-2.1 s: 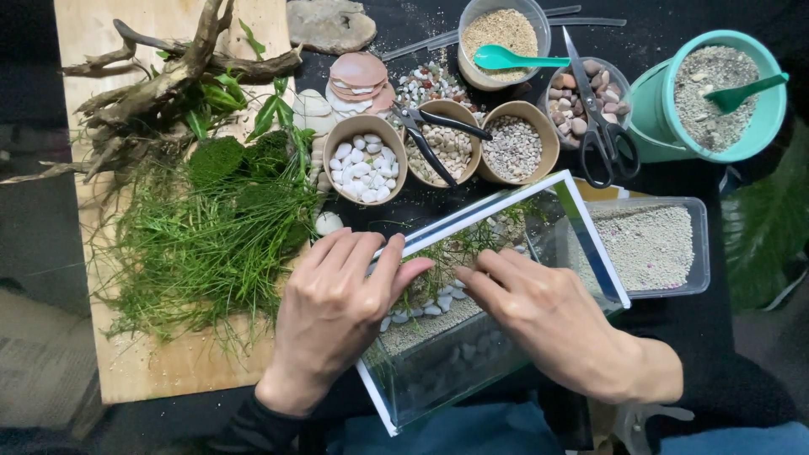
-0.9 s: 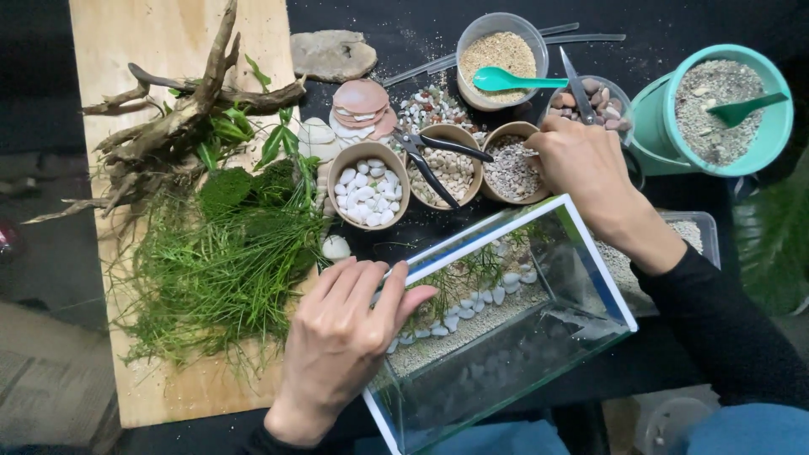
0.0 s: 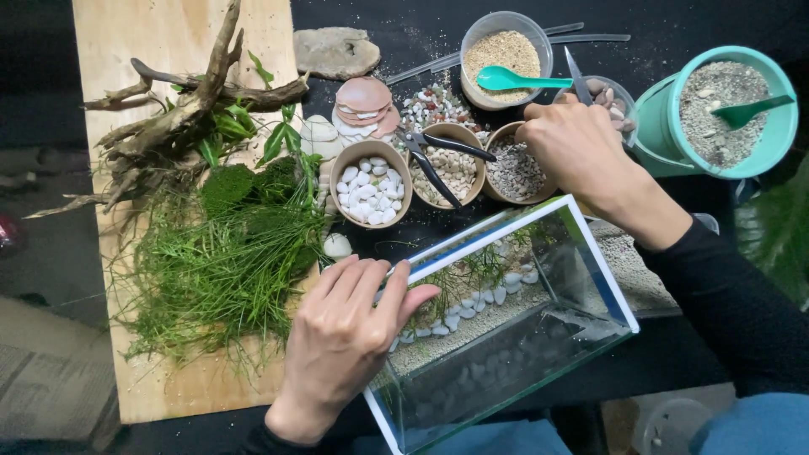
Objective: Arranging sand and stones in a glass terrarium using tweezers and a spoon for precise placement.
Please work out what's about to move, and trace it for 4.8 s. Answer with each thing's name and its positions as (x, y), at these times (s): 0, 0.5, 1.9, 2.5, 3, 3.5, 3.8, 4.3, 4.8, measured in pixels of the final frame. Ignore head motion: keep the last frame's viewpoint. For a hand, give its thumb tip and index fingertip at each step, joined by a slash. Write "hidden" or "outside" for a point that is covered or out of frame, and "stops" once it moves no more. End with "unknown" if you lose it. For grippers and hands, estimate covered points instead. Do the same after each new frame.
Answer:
metal tweezers: hidden hidden hidden hidden (653, 175) (527, 155) stops
right hand: (532, 137)/(545, 144) (530, 134)/(547, 148) (515, 312)/(475, 290) (521, 308)/(470, 284) (623, 197)/(632, 155) (516, 165)/(522, 149) stops

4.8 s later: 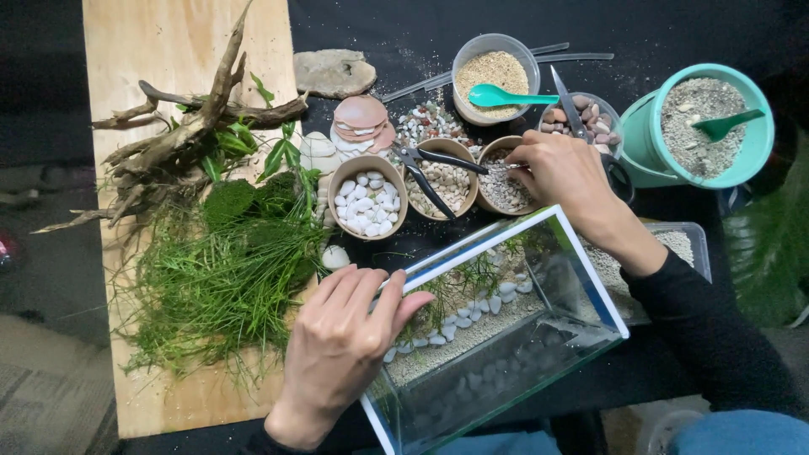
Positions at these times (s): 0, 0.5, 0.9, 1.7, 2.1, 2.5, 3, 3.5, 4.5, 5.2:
metal tweezers: (513, 166) (564, 159) (528, 290) (578, 234) (603, 206) (525, 169) (511, 161) (509, 159) (525, 287) hidden
right hand: (509, 177)/(510, 161) (553, 175)/(556, 154) (529, 331)/(510, 299) (454, 324)/(440, 322) (594, 223)/(590, 181) (519, 181)/(518, 161) (515, 168)/(514, 158) (526, 161)/(525, 164) (547, 326)/(526, 290) (464, 315)/(442, 314)

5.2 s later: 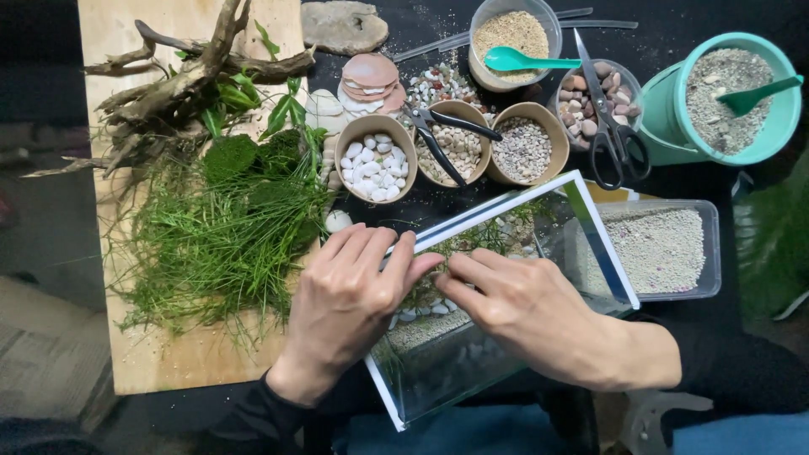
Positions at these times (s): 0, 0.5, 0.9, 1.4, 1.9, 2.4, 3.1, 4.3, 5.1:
metal tweezers: hidden hidden (664, 130) (560, 139) hidden hidden (617, 134) (514, 244) (660, 170)
right hand: (475, 280)/(453, 278) (485, 297)/(470, 270) (640, 141)/(656, 109) (557, 137)/(562, 136) (556, 137)/(562, 134) (562, 133)/(567, 141) (605, 151)/(616, 123) (509, 267)/(494, 248) (643, 184)/(653, 147)

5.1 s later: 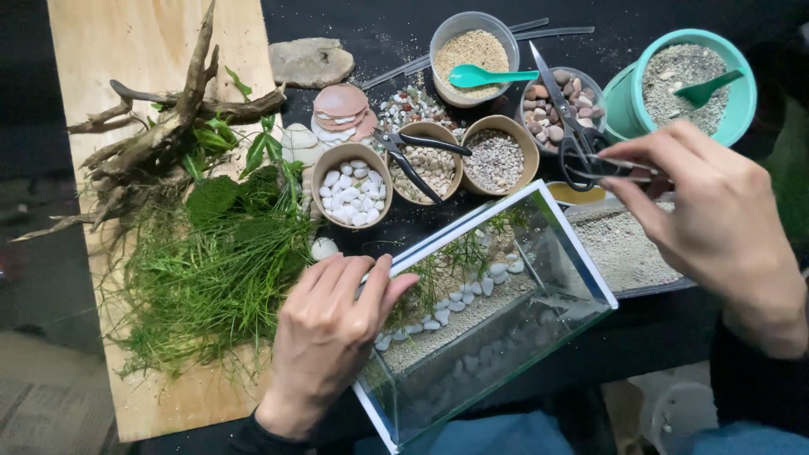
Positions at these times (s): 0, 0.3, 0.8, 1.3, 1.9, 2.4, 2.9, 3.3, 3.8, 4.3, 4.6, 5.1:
metal tweezers: (622, 173) (588, 141) hidden hidden hidden hidden hidden (580, 142) (531, 270) (491, 267) hidden hidden
right hand: (608, 187)/(613, 151) (575, 154)/(585, 125) (508, 172)/(534, 142) (510, 133)/(517, 137) (522, 140)/(522, 141) (526, 137)/(522, 136) (516, 129)/(523, 138) (566, 159)/(568, 131) (561, 294)/(543, 265) (495, 278)/(487, 265) (483, 264)/(472, 250) (478, 261)/(455, 252)

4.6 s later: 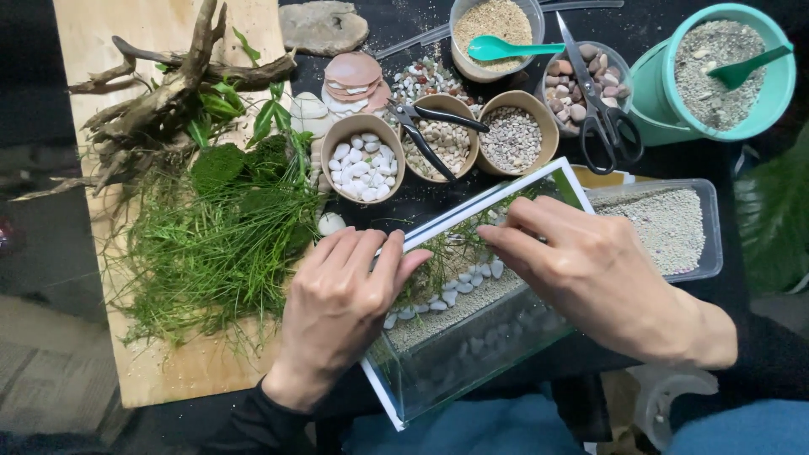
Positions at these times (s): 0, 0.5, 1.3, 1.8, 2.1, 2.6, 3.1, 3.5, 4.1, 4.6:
metal tweezers: hidden hidden (661, 121) (523, 122) (518, 122) (509, 119) (510, 120) (568, 112) (534, 237) hidden
right hand: (500, 242)/(489, 227) (495, 239)/(472, 228) (641, 133)/(650, 93) (521, 138)/(522, 112) (517, 139)/(516, 114) (527, 115)/(512, 113) (521, 112)/(509, 110) (551, 124)/(552, 100) (542, 272)/(523, 240) (480, 264)/(475, 252)

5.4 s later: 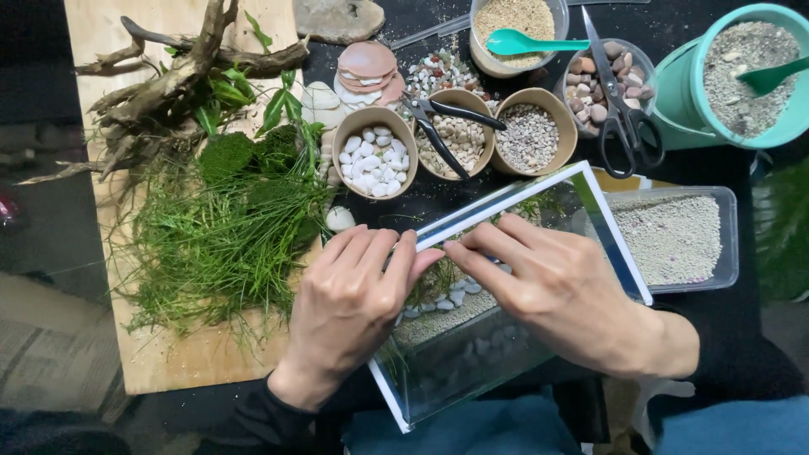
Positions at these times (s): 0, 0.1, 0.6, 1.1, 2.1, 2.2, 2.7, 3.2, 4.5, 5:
metal tweezers: hidden hidden (667, 145) (545, 124) (551, 118) (582, 113) (491, 273) hidden (536, 122) (526, 120)
left hand: (443, 252)/(409, 241) (444, 252)/(407, 244) (444, 254)/(411, 236) (442, 256)/(410, 238) (442, 255)/(409, 239) (445, 251)/(408, 245) (437, 249)/(405, 252) (436, 249)/(400, 265) (440, 253)/(409, 239) (442, 253)/(408, 244)
right hand: (478, 246)/(458, 241) (486, 255)/(461, 241) (654, 163)/(666, 118) (538, 138)/(539, 113) (541, 129)/(541, 114) (558, 125)/(568, 102) (507, 299)/(486, 277) (459, 285)/(437, 285) (533, 136)/(533, 113) (523, 135)/(525, 112)

